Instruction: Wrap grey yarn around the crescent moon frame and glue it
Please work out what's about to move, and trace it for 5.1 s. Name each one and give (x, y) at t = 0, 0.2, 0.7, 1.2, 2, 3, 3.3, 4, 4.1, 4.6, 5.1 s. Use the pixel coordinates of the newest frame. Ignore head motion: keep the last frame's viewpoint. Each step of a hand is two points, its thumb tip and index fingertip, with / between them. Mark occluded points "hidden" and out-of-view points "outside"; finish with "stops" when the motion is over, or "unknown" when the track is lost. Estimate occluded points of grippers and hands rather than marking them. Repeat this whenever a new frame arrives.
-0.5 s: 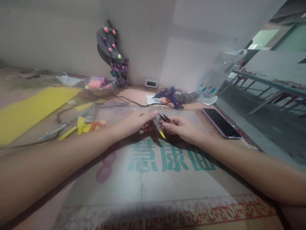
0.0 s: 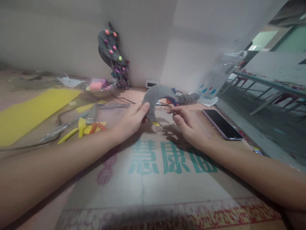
grey yarn-wrapped crescent moon: (153, 96) (154, 96) (159, 100) (160, 102) (158, 100) (165, 100) (161, 102) (152, 96) (150, 94) (142, 90) (145, 92)
pink thread snips: (175, 114) (173, 118) (172, 119) (170, 119) (172, 121) (177, 120) (174, 124) (176, 123) (178, 128) (175, 125) (159, 142)
left hand: (152, 102)/(149, 115) (154, 104)/(150, 117) (157, 108)/(154, 120) (159, 111)/(157, 121) (157, 110)/(155, 120) (151, 108)/(153, 110) (159, 113)/(152, 123) (150, 105)/(147, 116) (149, 104)/(146, 114) (149, 104)/(145, 110) (148, 102)/(147, 108)
right hand: (172, 116)/(168, 113) (169, 121)/(164, 114) (169, 121)/(162, 116) (169, 121)/(164, 119) (166, 123)/(166, 121) (166, 119)/(171, 126) (163, 123)/(167, 128) (167, 123)/(168, 127) (169, 128)/(167, 131) (169, 131)/(164, 121) (176, 104)/(176, 97)

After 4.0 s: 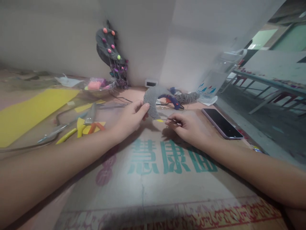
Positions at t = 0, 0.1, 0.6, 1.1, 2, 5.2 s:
grey yarn-wrapped crescent moon: (152, 95) (149, 93) (141, 89) (145, 91) (139, 91) (141, 93)
pink thread snips: (176, 122) (177, 127) (174, 124) (158, 141) stops
blue hot glue gun: (171, 98) (171, 98) (171, 98) (171, 98) (180, 94) hidden
left hand: (150, 105)/(146, 115) (149, 104)/(145, 114) (148, 103)/(145, 109) (147, 101)/(146, 107) (144, 100)/(144, 104) (146, 102)/(144, 105)
right hand: (167, 122)/(168, 127) (169, 127)/(167, 130) (169, 131)/(164, 121) (175, 104)/(175, 96) (174, 101)/(174, 104) unknown

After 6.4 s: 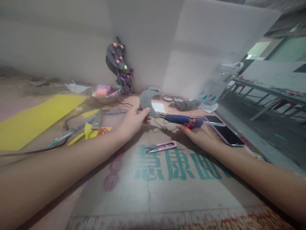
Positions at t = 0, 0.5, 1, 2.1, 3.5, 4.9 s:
grey yarn-wrapped crescent moon: (145, 100) (145, 99) (145, 98) (148, 99) (156, 117) (157, 105)
blue hot glue gun: (182, 120) (182, 116) (177, 101) (175, 103) stops
left hand: (150, 109)/(149, 112) (149, 108)/(148, 111) (149, 106)/(148, 111) (151, 109)/(148, 113) (161, 125)/(158, 121) (157, 113)/(156, 117)
right hand: (175, 125)/(177, 123) (178, 120)/(179, 127) (173, 107)/(175, 105) (158, 129)/(157, 133) (169, 121)/(170, 124) (164, 126)/(167, 130)

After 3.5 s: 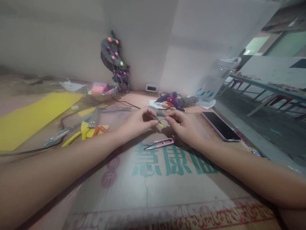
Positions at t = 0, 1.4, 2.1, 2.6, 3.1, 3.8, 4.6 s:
grey yarn-wrapped crescent moon: (154, 114) (154, 102) (154, 101) (153, 102) (167, 108) (171, 104) (169, 106)
left hand: (159, 122)/(156, 118) (155, 110)/(153, 114) (153, 109)/(154, 113) (156, 112)/(154, 115) (159, 118)/(160, 124) (156, 118)/(156, 117) (158, 116)/(158, 123)
right hand: (166, 117)/(167, 121) (162, 123)/(164, 127) (165, 118)/(167, 126) (171, 114)/(168, 115) (164, 119)/(169, 125) (169, 114)/(173, 122) (167, 116)/(170, 123)

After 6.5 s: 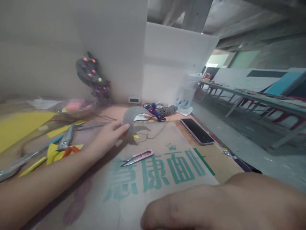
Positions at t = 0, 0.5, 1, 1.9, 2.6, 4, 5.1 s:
pink thread snips: (138, 158) (138, 158) (138, 158) (138, 158) (138, 158) (151, 136) (149, 132)

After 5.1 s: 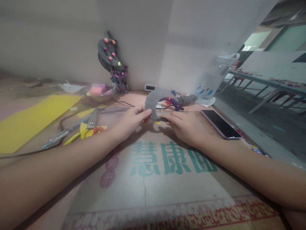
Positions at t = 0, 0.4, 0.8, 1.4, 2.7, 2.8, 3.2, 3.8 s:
grey yarn-wrapped crescent moon: (152, 99) (152, 99) (154, 100) (150, 98) (159, 109) (160, 110) (161, 113) (155, 99)
pink thread snips: (168, 120) (169, 119) (168, 120) (162, 143) (163, 145) stops
left hand: (153, 111)/(148, 119) (153, 111)/(147, 119) (154, 112)/(148, 120) (152, 109)/(147, 118) (160, 120)/(152, 125) (159, 118)/(152, 120) (159, 121)/(159, 119) (156, 117)/(154, 102)
right hand: (168, 122)/(161, 117) (170, 120)/(162, 115) (169, 121)/(161, 118) (164, 138)/(158, 126) (160, 122)/(164, 129) (160, 122)/(165, 128) (160, 121)/(165, 128) (161, 123)/(163, 125)

